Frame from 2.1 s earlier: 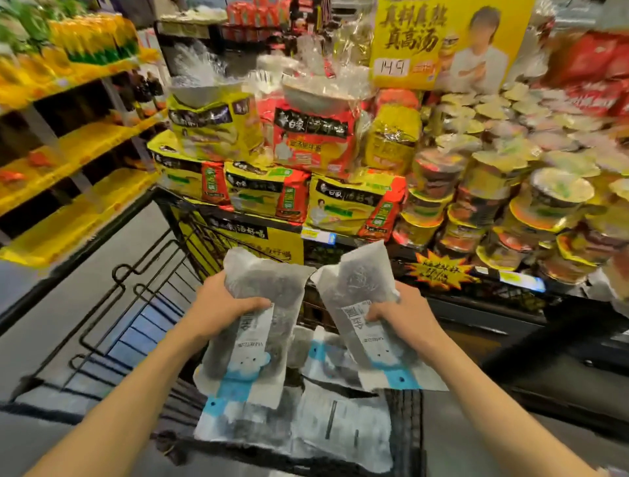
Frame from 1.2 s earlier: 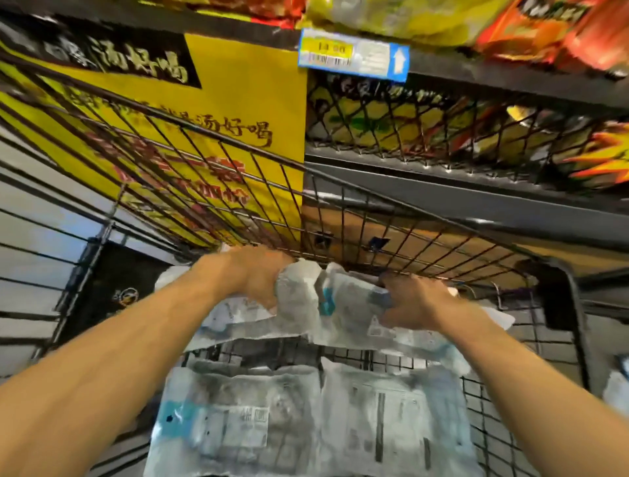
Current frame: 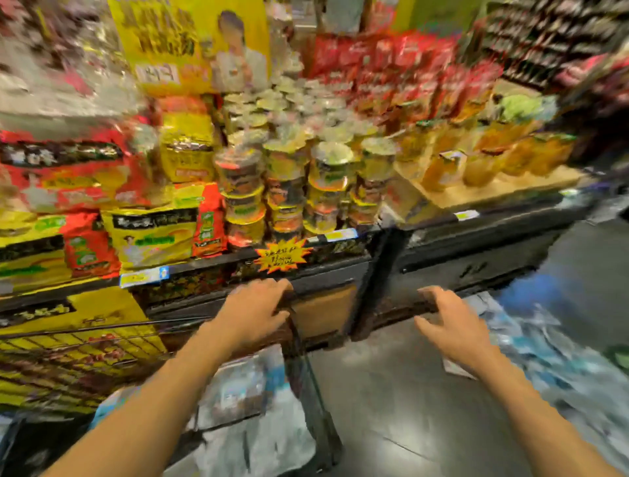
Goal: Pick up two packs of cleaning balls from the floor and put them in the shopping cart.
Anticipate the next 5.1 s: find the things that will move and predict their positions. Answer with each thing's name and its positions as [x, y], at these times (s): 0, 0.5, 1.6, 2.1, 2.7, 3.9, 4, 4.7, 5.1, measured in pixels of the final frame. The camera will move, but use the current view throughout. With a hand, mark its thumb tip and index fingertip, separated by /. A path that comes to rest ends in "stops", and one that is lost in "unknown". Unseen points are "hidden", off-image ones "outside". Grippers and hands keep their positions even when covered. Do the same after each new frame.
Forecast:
frosted pack of steel cleaning balls: hidden [528, 394] [528, 394] [528, 394] [528, 394] [574, 392] [594, 387] outside outside
frosted pack of steel cleaning balls: hidden outside outside outside outside [612, 433] outside outside outside
left hand: [290, 310]/[290, 286] outside outside outside [568, 391]/[569, 385] [585, 397]/[578, 387] [602, 388]/[600, 381] outside outside
right hand: [414, 321]/[419, 296] outside outside outside outside [620, 429]/[622, 428] outside outside outside

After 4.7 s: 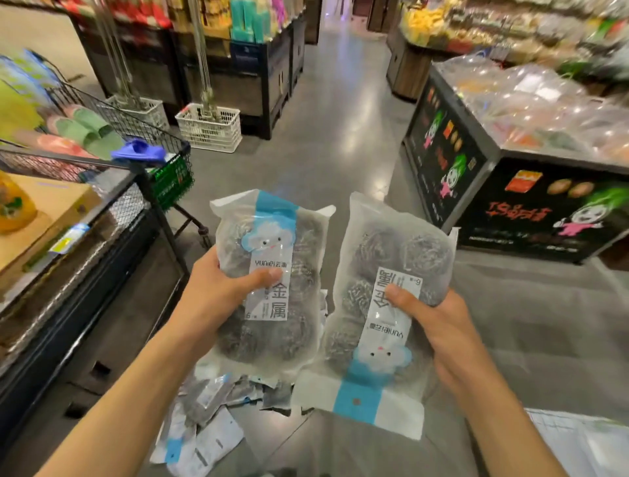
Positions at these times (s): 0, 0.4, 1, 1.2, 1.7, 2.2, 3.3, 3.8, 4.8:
frosted pack of steel cleaning balls: [267, 285] [234, 273] outside hidden hidden hidden hidden hidden hidden
frosted pack of steel cleaning balls: [383, 313] [399, 321] outside hidden hidden hidden hidden hidden hidden
left hand: [278, 279]/[267, 246] [246, 262]/[231, 219] outside unknown
right hand: [388, 296]/[386, 278] [401, 280]/[403, 261] outside outside unknown

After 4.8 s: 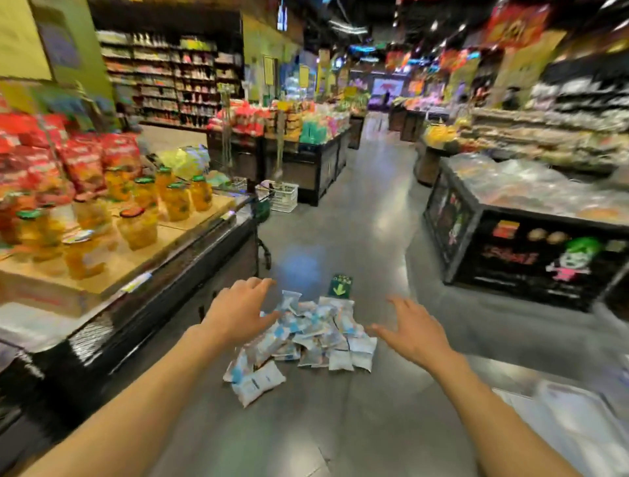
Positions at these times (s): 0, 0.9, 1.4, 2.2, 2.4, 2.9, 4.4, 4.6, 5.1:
frosted pack of steel cleaning balls: hidden [306, 301] [306, 301] [305, 308] [304, 310] [307, 302] [308, 150] [293, 158] [199, 235]
frosted pack of steel cleaning balls: hidden [323, 306] [323, 306] [321, 310] [321, 312] [328, 304] [344, 152] [331, 160] [253, 204]
left hand: [282, 310]/[275, 280] [315, 244]/[311, 237] [321, 249]/[316, 246] [307, 302]/[298, 299] [309, 308]/[300, 306] [309, 303]/[305, 299] [312, 157]/[296, 153] [297, 168]/[274, 162] [209, 244]/[140, 250]
right hand: [370, 322]/[386, 295] [367, 243]/[377, 235] [353, 253]/[361, 252] [325, 304]/[332, 315] [322, 306]/[333, 315] [326, 300]/[335, 304] [346, 153]/[351, 148] [330, 159]/[330, 153] [246, 199]/[235, 181]

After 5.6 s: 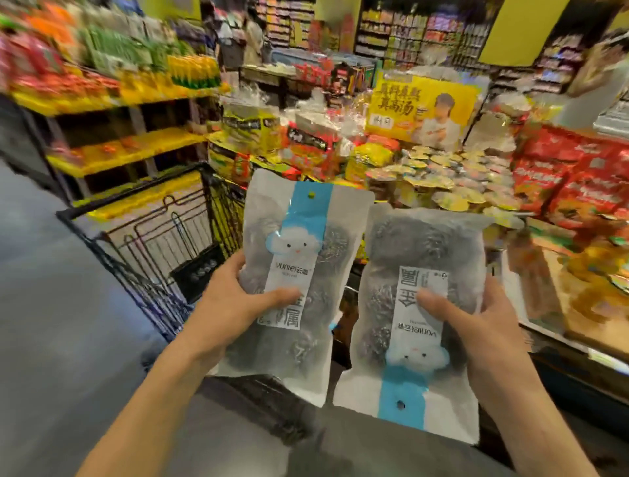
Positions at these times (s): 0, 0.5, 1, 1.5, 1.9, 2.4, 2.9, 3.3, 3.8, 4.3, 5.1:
frosted pack of steel cleaning balls: [290, 283] [224, 219] [231, 260] [226, 322] [233, 305] hidden hidden hidden hidden hidden hidden
frosted pack of steel cleaning balls: [418, 317] [301, 249] [274, 298] [281, 349] stops
left hand: [301, 296]/[278, 257] [229, 234]/[218, 217] [226, 272]/[239, 259] [221, 324]/[239, 318] [258, 312]/[274, 300] [451, 405]/[486, 389] outside outside outside outside outside
right hand: [420, 296]/[442, 268] [297, 242]/[314, 227] [268, 294]/[286, 283] [274, 341]/[282, 327] [294, 329]/[311, 317] outside outside outside outside outside outside

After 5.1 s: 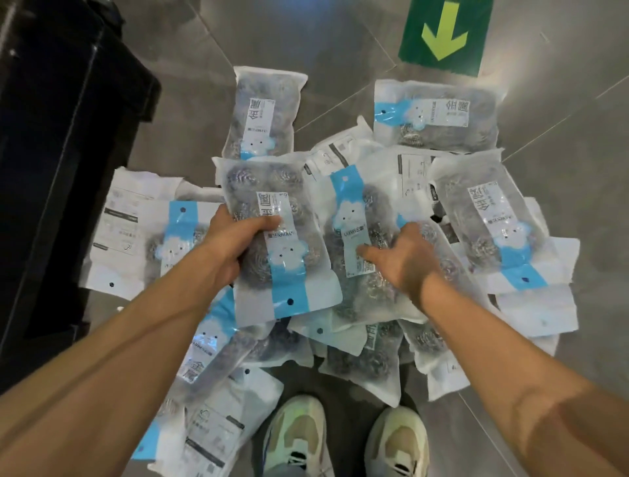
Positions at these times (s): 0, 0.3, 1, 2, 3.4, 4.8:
frosted pack of steel cleaning balls: [278, 239] [278, 226] hidden hidden hidden hidden
frosted pack of steel cleaning balls: [362, 241] [499, 196] hidden hidden hidden hidden
left hand: [282, 225]/[262, 210] [285, 225]/[264, 188] unknown
right hand: [355, 244]/[389, 240] [499, 209]/[541, 183] unknown

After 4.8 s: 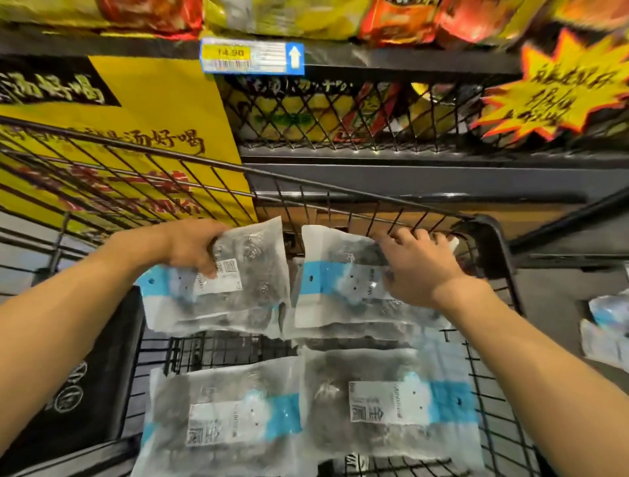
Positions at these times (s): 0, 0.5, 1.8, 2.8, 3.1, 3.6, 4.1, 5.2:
frosted pack of steel cleaning balls: [221, 278] [223, 292] hidden hidden hidden hidden hidden hidden
frosted pack of steel cleaning balls: [364, 280] [381, 300] hidden hidden hidden hidden hidden hidden
left hand: [210, 280]/[226, 251] [263, 275]/[265, 233] unknown
right hand: [381, 272]/[376, 234] [445, 307]/[446, 256] unknown

